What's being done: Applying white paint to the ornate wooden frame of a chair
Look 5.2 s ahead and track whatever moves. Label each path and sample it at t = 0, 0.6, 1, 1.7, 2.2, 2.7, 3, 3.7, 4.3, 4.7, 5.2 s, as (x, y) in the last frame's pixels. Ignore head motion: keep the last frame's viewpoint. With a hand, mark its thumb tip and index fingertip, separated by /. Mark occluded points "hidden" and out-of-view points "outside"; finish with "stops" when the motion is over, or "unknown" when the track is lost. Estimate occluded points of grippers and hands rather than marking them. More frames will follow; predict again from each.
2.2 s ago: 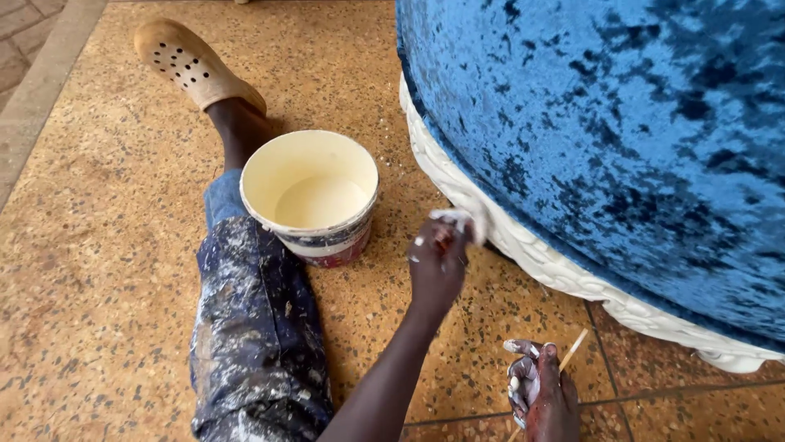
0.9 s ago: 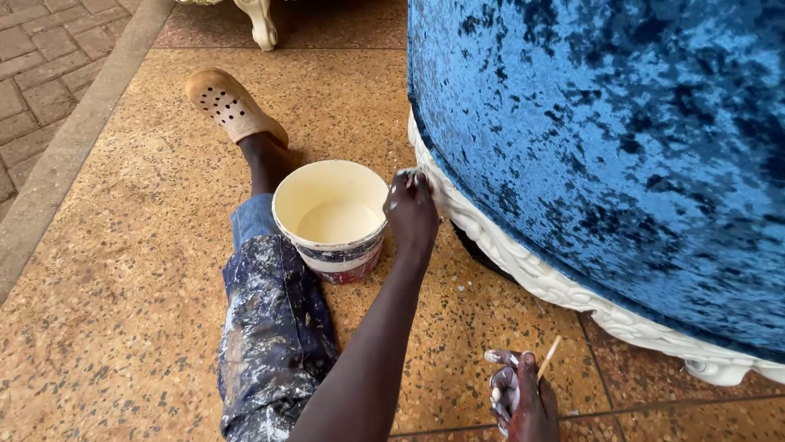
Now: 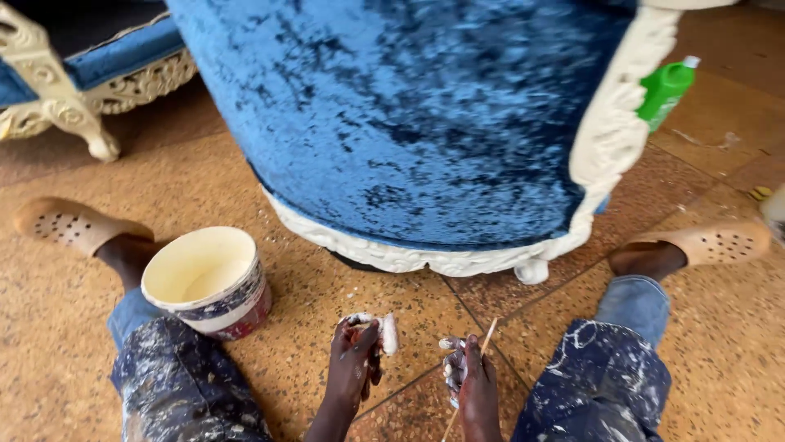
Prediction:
short paint-soaked brush with red-brown handle: (380, 333) (159, 312) (229, 271) (342, 368) (512, 273) (515, 266) (525, 263) (543, 267) (546, 260) (532, 268) (517, 271)
thin wooden stick brush: (480, 356) (329, 321) (260, 294) (480, 391) (558, 351) (571, 323) (576, 327) (585, 333) (595, 310) (583, 325) (573, 333)
left hand: (370, 323)/(370, 322) (165, 308)/(152, 295) (223, 276)/(215, 275) (325, 348)/(331, 339) (512, 268)/(494, 271) (514, 266)/(513, 264) (514, 258)/(517, 261) (529, 263)/(538, 269) (531, 261)/(546, 268) (526, 264)/(525, 264) (504, 262)/(508, 263)
right hand: (472, 340)/(444, 345) (318, 326)/(311, 342) (252, 300)/(254, 301) (472, 336)/(461, 341) (566, 306)/(551, 311) (581, 292)/(565, 288) (587, 294)/(570, 289) (592, 306)/(575, 299) (588, 305)/(571, 299) stops

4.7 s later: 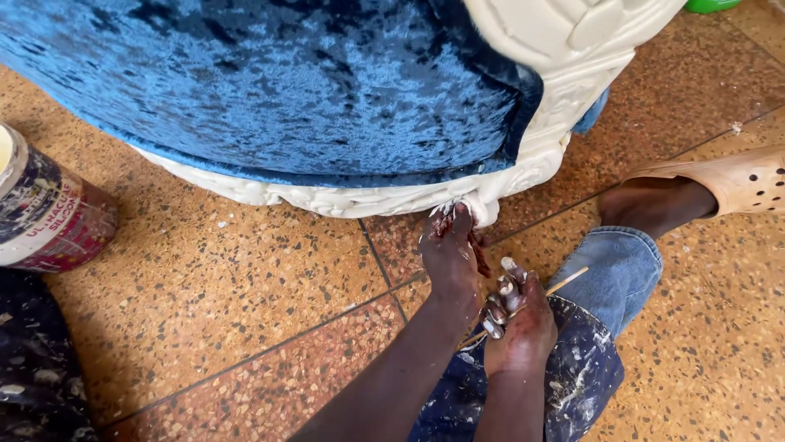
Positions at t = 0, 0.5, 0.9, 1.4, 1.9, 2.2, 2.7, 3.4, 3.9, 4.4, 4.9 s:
short paint-soaked brush with red-brown handle: (469, 217) (461, 216) (454, 223) (471, 205) (464, 220) (475, 238) (507, 223) (552, 193) (501, 186) (507, 188) (450, 202)
thin wooden stick brush: (525, 307) (505, 318) (510, 318) (508, 324) (508, 326) (514, 326) (528, 324) (524, 334) (532, 335) (518, 332) (512, 333)
left hand: (459, 211)/(461, 209) (443, 202)/(451, 202) (451, 229)/(453, 221) (461, 223)/(468, 206) (459, 229)/(456, 226) (472, 238)/(472, 250) (494, 221)/(497, 222) (538, 221)/(547, 211) (527, 215)/(535, 188) (521, 224)/(532, 219) (439, 237)/(452, 218)
right hand: (536, 279)/(515, 263) (536, 276)/(514, 263) (539, 276)/(520, 265) (545, 279)/(518, 269) (546, 278)/(520, 269) (552, 283)/(524, 273) (560, 288)/(536, 274) (569, 285)/(546, 291) (568, 291)/(543, 297) (555, 292)/(528, 306) (546, 292)/(528, 280)

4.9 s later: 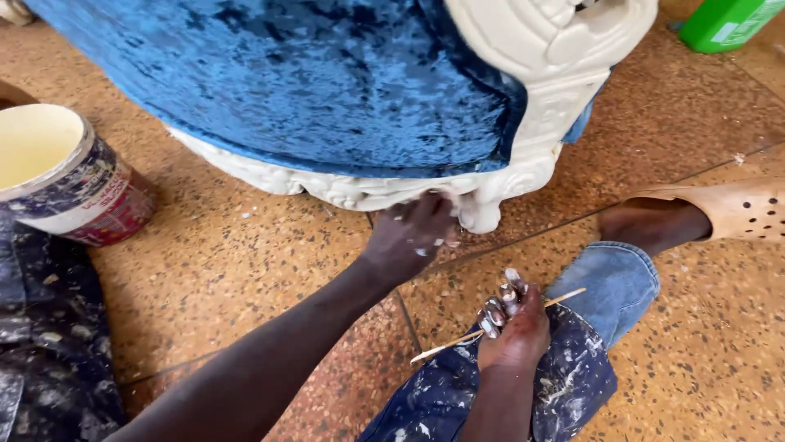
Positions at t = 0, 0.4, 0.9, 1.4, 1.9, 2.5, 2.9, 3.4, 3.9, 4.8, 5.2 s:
short paint-soaked brush with red-brown handle: (446, 196) (440, 207) (157, 221) (173, 274) (163, 257) (265, 181) (219, 264) (57, 242) (44, 137) (63, 242) (253, 250)
thin wooden stick brush: (499, 325) (482, 321) (418, 317) (336, 297) (311, 315) (342, 259) (330, 228) (205, 231) (117, 198) (233, 235) (400, 326)
left hand: (435, 228)/(447, 211) (429, 238)/(431, 210) (163, 244)/(153, 223) (163, 274)/(172, 269) (159, 254)/(166, 256) (255, 188)/(258, 192) (208, 247)/(207, 263) (34, 236)/(57, 241) (35, 136)/(38, 140) (55, 225)/(89, 229) (230, 223)/(247, 217)
right hand: (533, 287)/(517, 276) (511, 280)/(493, 273) (439, 271)/(417, 263) (322, 254)/(312, 271) (304, 253)/(290, 269) (326, 256)/(310, 271) (313, 235)/(301, 248) (188, 236)/(197, 269) (91, 201)/(126, 231) (216, 227)/(205, 255) (433, 273)/(389, 272)

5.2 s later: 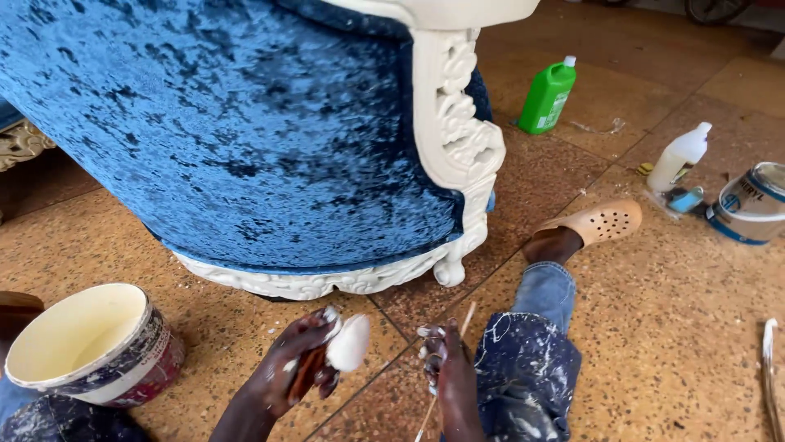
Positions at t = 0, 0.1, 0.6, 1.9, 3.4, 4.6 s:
short paint-soaked brush with red-brown handle: (340, 347) (365, 320) (470, 185) (446, 47) (466, 147) hidden
thin wooden stick brush: (446, 368) (469, 364) (487, 314) (501, 274) (502, 287) (411, 211)
left hand: (322, 333)/(326, 327) (349, 306)/(362, 299) (480, 189)/(468, 181) (449, 85)/(452, 65) (450, 165)/(461, 152) (406, 114)/(406, 112)
right hand: (455, 324)/(423, 335) (478, 320)/(446, 330) (506, 263)/(468, 270) (521, 225)/(483, 231) (524, 244)/(488, 245) (406, 203)/(411, 171)

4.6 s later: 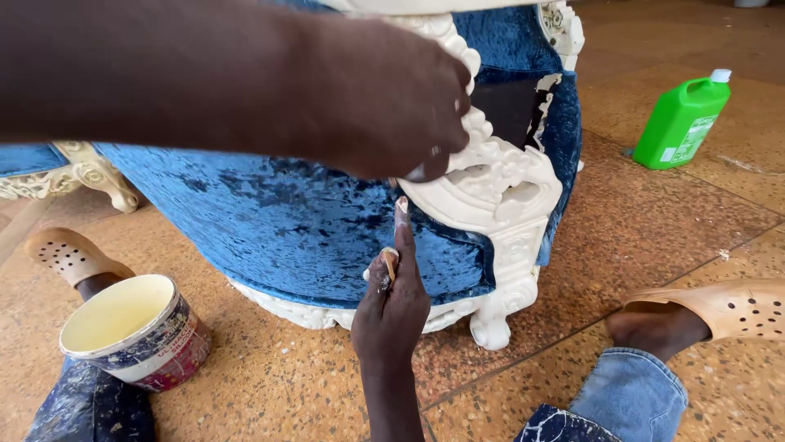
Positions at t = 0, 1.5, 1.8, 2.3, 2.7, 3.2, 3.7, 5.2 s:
short paint-soaked brush with red-brown handle: hidden (449, 131) (459, 165) (469, 201) (496, 192) (481, 166) (462, 131) hidden
thin wooden stick brush: (390, 268) (408, 273) (465, 289) (491, 298) (504, 342) (483, 370) (473, 379) (371, 239)
left hand: (393, 145)/(396, 143) (391, 128)/(418, 132) (447, 218)/(447, 208) (501, 235)/(496, 235) (523, 228)/(522, 221) (463, 129)/(469, 108) (464, 181)/(489, 158) (372, 2)/outside
right hand: (382, 257)/(402, 216) (404, 265)/(427, 235) (462, 284)/(482, 252) (486, 288)/(496, 259) (521, 310)/(505, 287) (533, 323)/(504, 308) (518, 336)/(498, 346) (395, 147)/(355, 155)

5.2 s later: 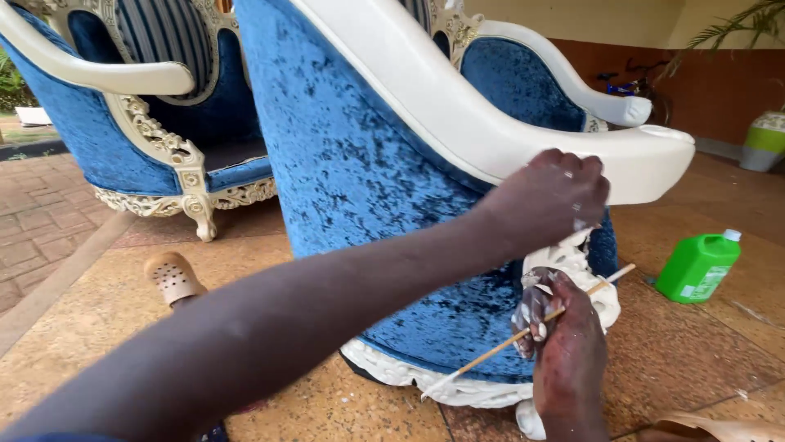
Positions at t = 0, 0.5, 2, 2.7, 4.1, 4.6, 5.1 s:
short paint-soaked brush with red-brown handle: hidden (473, 76) outside outside hidden (201, 351) (265, 342)
thin wooden stick brush: (530, 330) (513, 229) (457, 211) (431, 194) outside (314, 435) (257, 367)
left hand: (561, 187)/(573, 177) (442, 99)/(464, 94) outside (375, 17)/outside unknown
right hand: (560, 276)/(529, 273) (493, 240)/(493, 191) (458, 225)/(475, 170) (431, 207)/(449, 151) (437, 391)/(432, 384) (301, 414)/(293, 434) (251, 372)/(267, 368)

